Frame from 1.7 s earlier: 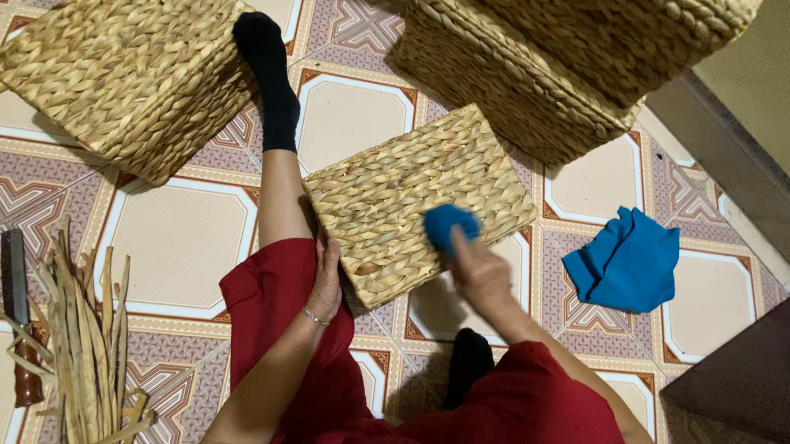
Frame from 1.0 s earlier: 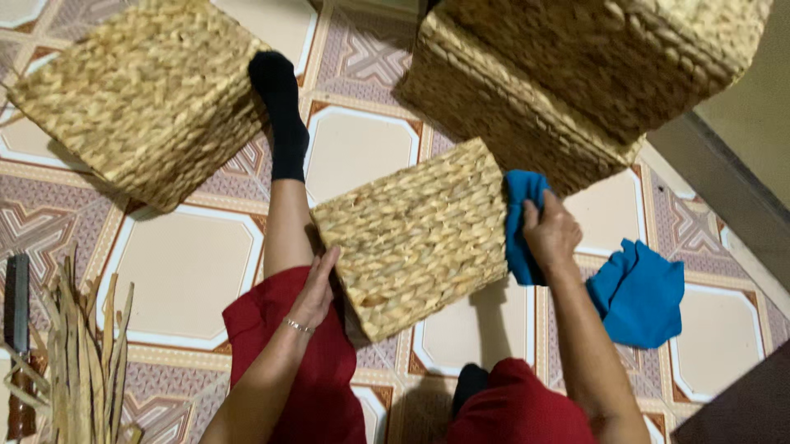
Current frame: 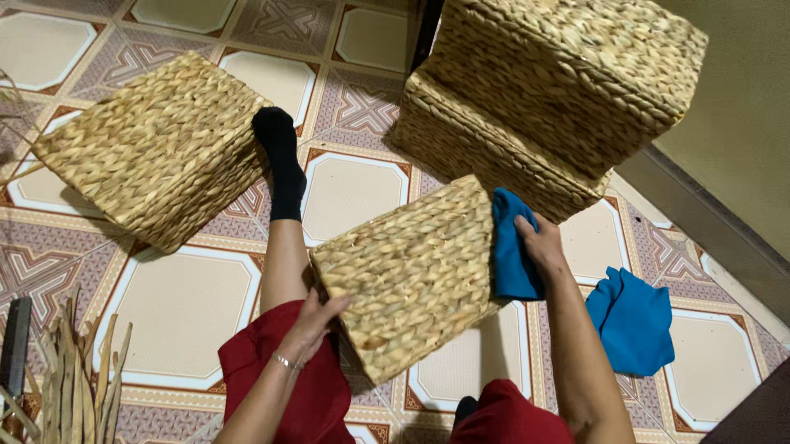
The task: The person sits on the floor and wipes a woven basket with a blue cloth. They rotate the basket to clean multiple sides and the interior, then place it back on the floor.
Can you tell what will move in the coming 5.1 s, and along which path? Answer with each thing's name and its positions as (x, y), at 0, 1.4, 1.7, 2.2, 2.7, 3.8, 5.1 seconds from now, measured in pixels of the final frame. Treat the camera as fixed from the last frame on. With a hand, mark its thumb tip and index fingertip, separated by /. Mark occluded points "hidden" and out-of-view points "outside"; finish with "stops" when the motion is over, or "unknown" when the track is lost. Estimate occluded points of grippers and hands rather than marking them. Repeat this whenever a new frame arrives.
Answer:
small woven basket with handle slots: (413, 277) (446, 269) (435, 280) (445, 266) (441, 274) (434, 278) (419, 261)
blue cloth: (515, 247) (385, 277) (523, 216) (349, 321) (482, 222) (558, 253) (510, 228)
left hand: (348, 298)/(335, 277) (383, 364)/(337, 299) (385, 363)/(335, 306) (390, 367)/(366, 307) (384, 365)/(336, 301) (352, 365)/(331, 316) (392, 200)/(371, 240)
right hand: (517, 217)/(518, 213) (399, 299)/(385, 276) (517, 226)/(532, 209) (373, 341)/(358, 314) (476, 245)/(486, 223) (558, 225)/(547, 220) (508, 215)/(523, 198)

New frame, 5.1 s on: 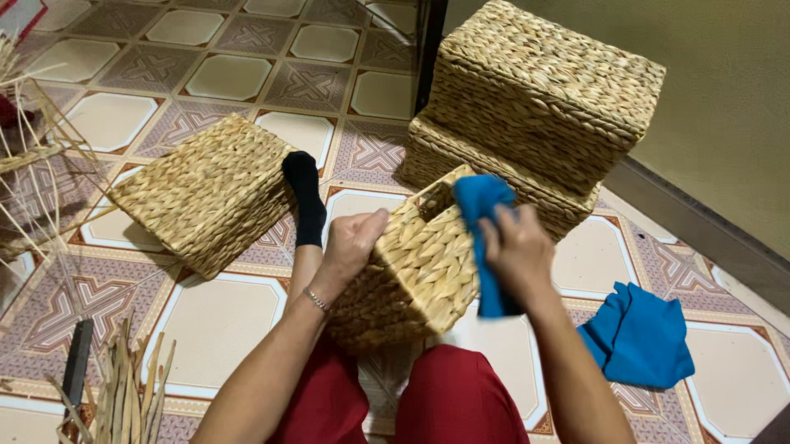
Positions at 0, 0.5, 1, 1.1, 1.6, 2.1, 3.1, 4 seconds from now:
small woven basket with handle slots: (407, 261) (417, 245) (432, 240) (428, 246) (430, 243) (418, 253) (415, 251) (420, 247)
blue cloth: (486, 234) (513, 210) (407, 278) (438, 248) (425, 250) (510, 201) (490, 236) (445, 279)
left hand: (382, 212)/(367, 247) (373, 222)/(361, 250) (390, 233)/(394, 250) (392, 236)/(396, 251) (381, 227)/(373, 263) (385, 233)/(371, 262) (386, 231)/(374, 260) (386, 231)/(378, 259)
right hand: (483, 223)/(495, 209) (511, 196)/(524, 188) (417, 308)/(414, 281) (450, 267)/(454, 242) (430, 282)/(431, 261) (505, 185)/(518, 181) (478, 233)/(492, 226) (443, 309)/(451, 287)

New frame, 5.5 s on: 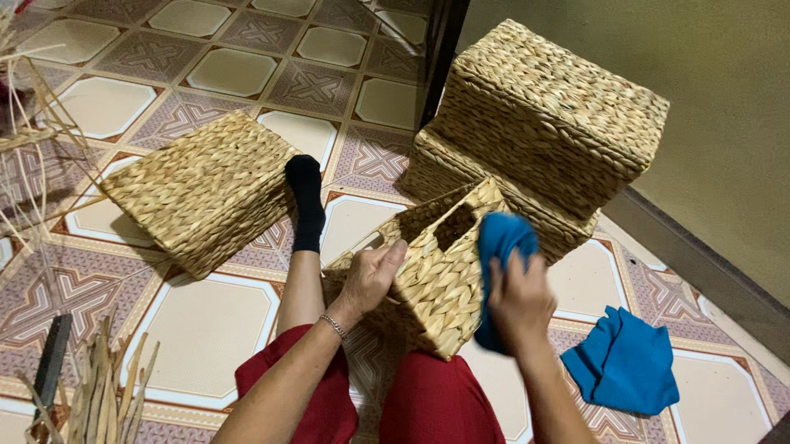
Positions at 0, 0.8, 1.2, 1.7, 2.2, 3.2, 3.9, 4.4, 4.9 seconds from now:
blue cloth: (504, 261) (511, 260) (462, 270) (484, 266) (502, 214) (525, 229) (499, 221) (525, 221) (527, 211)
left hand: (400, 243)/(384, 275) (398, 245)/(381, 278) (393, 244)/(381, 275) (397, 246)/(382, 273) (411, 259)/(385, 279) (409, 250)/(399, 280) (402, 251)/(396, 280) (438, 321)/(447, 279) (398, 185)/(393, 159)
right hand: (493, 264)/(506, 257) (499, 275)/(513, 264) (463, 287)/(478, 266) (477, 283)/(486, 269) (500, 215)/(513, 209) (514, 226)/(529, 230) (495, 223)/(511, 215) (520, 225)/(535, 229) (520, 222)/(536, 220)

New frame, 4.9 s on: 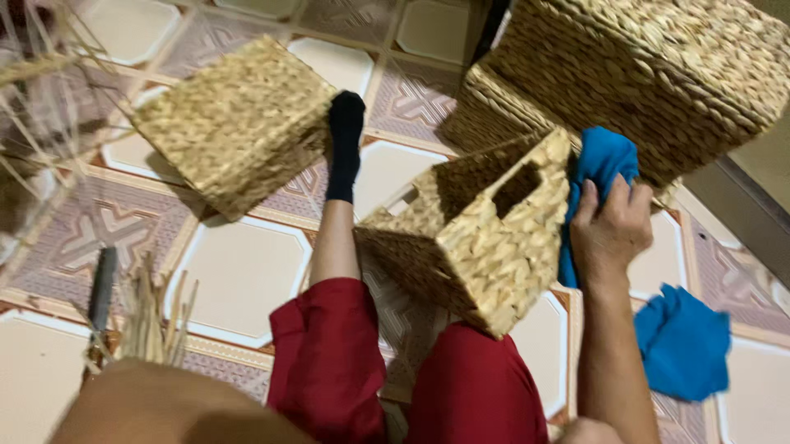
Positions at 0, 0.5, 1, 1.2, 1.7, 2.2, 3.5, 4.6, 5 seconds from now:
small woven basket with handle slots: (469, 231) (475, 239) (502, 233) (501, 222) (477, 232) (480, 235) (470, 234) (486, 226) (484, 223)
blue cloth: (600, 179) (605, 188) (581, 213) (479, 279) (593, 194) (510, 244) (567, 222) (526, 228) (534, 220)
left hand: (462, 135)/(458, 103) (448, 113)/(436, 88) (485, 235)/(478, 182) (467, 213)/(456, 227) (462, 211)/(437, 243) (463, 213)/(438, 242) (446, 274)/(468, 204) (475, 211)/(460, 233) (467, 202)/(443, 238)
right hand: (589, 191)/(609, 191) (596, 201)/(615, 203) (565, 222)/(590, 204) (489, 309)/(493, 283) (586, 189)/(607, 189) (509, 263)/(528, 250) (558, 226)/(581, 225) (531, 245)/(550, 230) (531, 240)/(541, 230)

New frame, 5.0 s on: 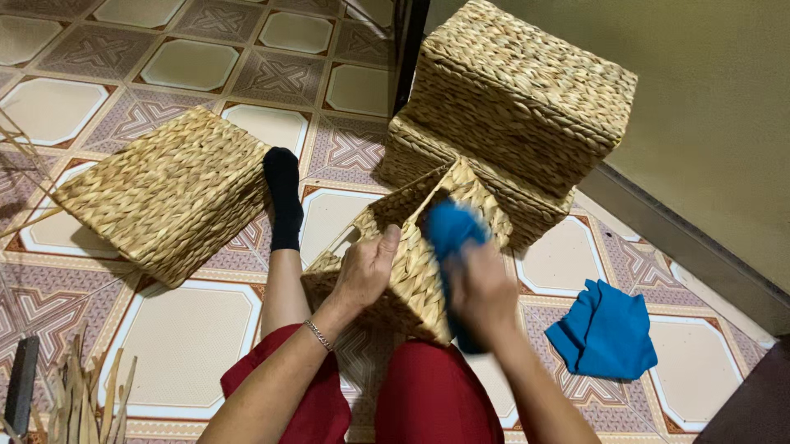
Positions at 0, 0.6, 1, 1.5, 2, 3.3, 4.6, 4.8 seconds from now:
small woven basket with handle slots: (410, 250) (401, 250) (411, 241) (401, 246) (409, 248) (306, 312) (415, 278) (415, 276)
blue cloth: (453, 241) (485, 188) (412, 300) (492, 213) (464, 235) (438, 277) (463, 234) (489, 216)
left hand: (391, 235)/(377, 271) (388, 232)/(376, 268) (381, 232)/(370, 270) (392, 231)/(377, 267) (397, 235)/(384, 264) (277, 249)/(279, 246) (360, 271)/(357, 291) (355, 267)/(351, 296)
right hand: (453, 258)/(460, 249) (479, 181)/(495, 185) (414, 329)/(425, 304) (484, 210)/(501, 214) (461, 235)/(477, 228) (432, 249)/(439, 246) (461, 233)/(469, 222) (485, 214)/(497, 211)

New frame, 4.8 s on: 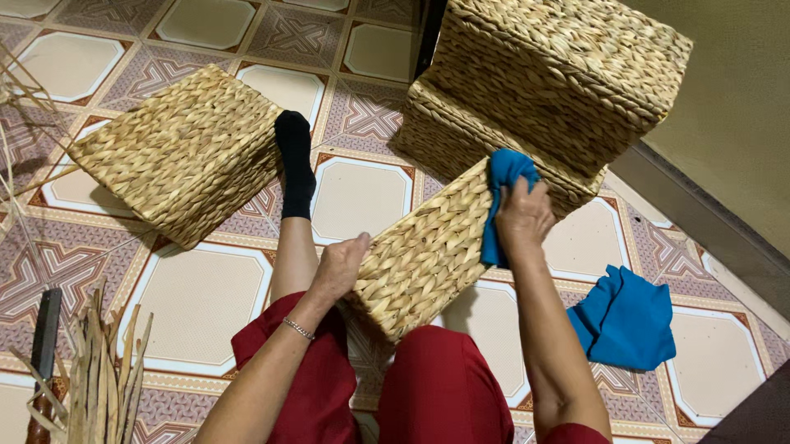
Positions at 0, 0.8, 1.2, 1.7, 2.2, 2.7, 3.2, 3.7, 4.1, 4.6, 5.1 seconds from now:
small woven basket with handle slots: (426, 250) (416, 249) (423, 242) (411, 241) (424, 241) (412, 242) (424, 241) (438, 271) (442, 288) (432, 296) (437, 298)
blue cloth: (507, 191) (491, 187) (362, 262) (495, 182) (417, 257) (491, 202) (427, 262) (533, 291) (548, 332) (474, 339) (557, 357)
left hand: (365, 238)/(359, 267) (352, 230)/(336, 262) (327, 217)/(349, 238) (352, 228)/(345, 257) (354, 229)/(351, 252) (350, 230)/(352, 248) (357, 234)/(356, 253) (403, 260)/(398, 270) (414, 364)/(391, 370) (358, 300)/(322, 280) (369, 311)/(350, 285)
right hand: (503, 189)/(517, 186) (490, 181)/(502, 173) (373, 287)/(369, 259) (496, 175)/(510, 174) (427, 278)/(432, 254) (483, 204)/(495, 197) (436, 282)/(443, 261) (542, 269)/(544, 262) (565, 305)/(564, 301) (477, 356)/(486, 340) (568, 333)/(566, 344)

